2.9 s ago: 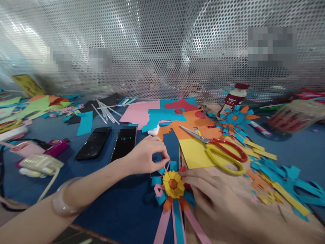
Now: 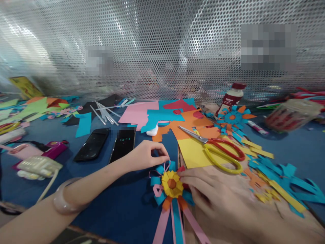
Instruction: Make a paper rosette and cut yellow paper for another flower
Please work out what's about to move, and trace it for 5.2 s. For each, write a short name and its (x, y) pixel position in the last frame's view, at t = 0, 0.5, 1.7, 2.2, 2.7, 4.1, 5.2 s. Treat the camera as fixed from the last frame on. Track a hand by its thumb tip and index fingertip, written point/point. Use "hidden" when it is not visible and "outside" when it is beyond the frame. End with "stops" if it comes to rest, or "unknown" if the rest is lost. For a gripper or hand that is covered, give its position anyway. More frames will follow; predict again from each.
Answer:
blue and orange paper rosette: (232, 119) (232, 119) hidden (181, 115) (159, 125) (157, 121) (162, 129)
thin pink paper loop: (167, 165) (166, 166) (164, 164) (159, 172) stops
left hand: (169, 158)/(168, 160) (169, 158)/(168, 159) (168, 154)/(167, 158) (161, 138)/(156, 121) (153, 129)/(158, 127) (155, 130)/(156, 125) (159, 134)/(159, 129)

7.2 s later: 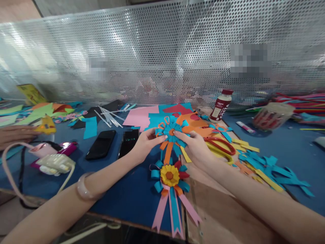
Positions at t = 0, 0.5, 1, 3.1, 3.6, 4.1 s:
blue and orange paper rosette: (171, 134) (172, 134) (172, 135) (211, 113) (212, 111) (234, 114)
right hand: (176, 131)/(175, 130) (175, 132)/(174, 130) (177, 128)/(175, 128) (206, 113)/(207, 105) (205, 113)/(203, 106) (174, 120)/(165, 126)

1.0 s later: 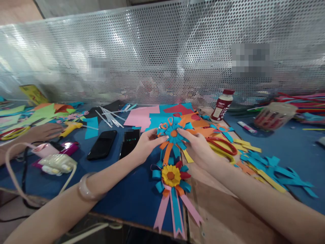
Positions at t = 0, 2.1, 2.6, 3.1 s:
blue and orange paper rosette: (173, 135) (212, 113) (213, 111) (237, 114)
right hand: (179, 128)/(176, 128) (208, 113)/(208, 105) (207, 113)/(204, 106) (175, 120)/(167, 127)

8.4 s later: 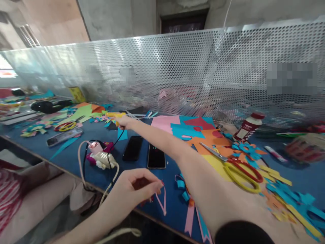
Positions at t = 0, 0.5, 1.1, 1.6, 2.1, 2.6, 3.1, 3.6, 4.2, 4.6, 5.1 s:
yellow flower rosette with pink and blue tails: (185, 192) (185, 192) (197, 198) (198, 200) (198, 198) (196, 197) (197, 197) (198, 198) stops
thin pink paper loop: (161, 199) (170, 181) (190, 182) (191, 181) (191, 180) (192, 180) (194, 185) (194, 185) (194, 186) (195, 185) (195, 184)
left hand: (162, 183)/(160, 188) (169, 173)/(169, 176) (185, 175)/(187, 178) (183, 179)/(187, 177) (184, 181)/(187, 174) (186, 179)/(188, 179) (186, 186)/(188, 183) (188, 187)/(190, 185) (185, 193)/(190, 185) (185, 186)/(192, 182) (186, 191)/(193, 184)

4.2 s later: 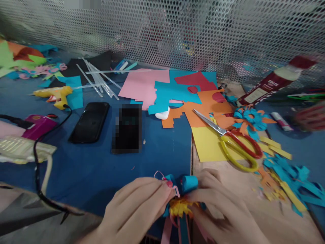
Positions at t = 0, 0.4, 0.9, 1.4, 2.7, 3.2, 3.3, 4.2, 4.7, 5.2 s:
yellow flower rosette with pink and blue tails: (180, 207) (181, 208) (181, 210) (181, 212) (188, 230) (194, 238) (194, 239) (194, 235) (205, 216) (203, 207)
thin pink paper loop: (176, 190) (178, 193) (179, 192) (179, 191) (180, 191) (179, 184) (178, 184) (176, 186) (185, 163) (185, 160)
thin pink paper loop: (158, 175) (158, 175) (158, 175) (158, 175) (158, 175) (158, 175) (158, 175) (158, 175) (158, 175) (157, 184)
left hand: (160, 200)/(169, 191) (161, 194)/(173, 189) (160, 205)/(174, 194) (163, 205)/(174, 191) (169, 190)/(181, 188) (178, 202)/(173, 158) (177, 199)/(174, 159) (174, 193)/(173, 158) (156, 173)/(162, 164) (152, 174)/(155, 177)
right hand: (191, 200)/(186, 204) (191, 201)/(187, 204) (191, 201)/(186, 204) (190, 201)/(189, 205) (188, 201)/(189, 203) (192, 198)/(189, 189) (193, 199)/(188, 190) (190, 196)/(188, 176) (199, 178)/(198, 153) (198, 172)/(195, 151)

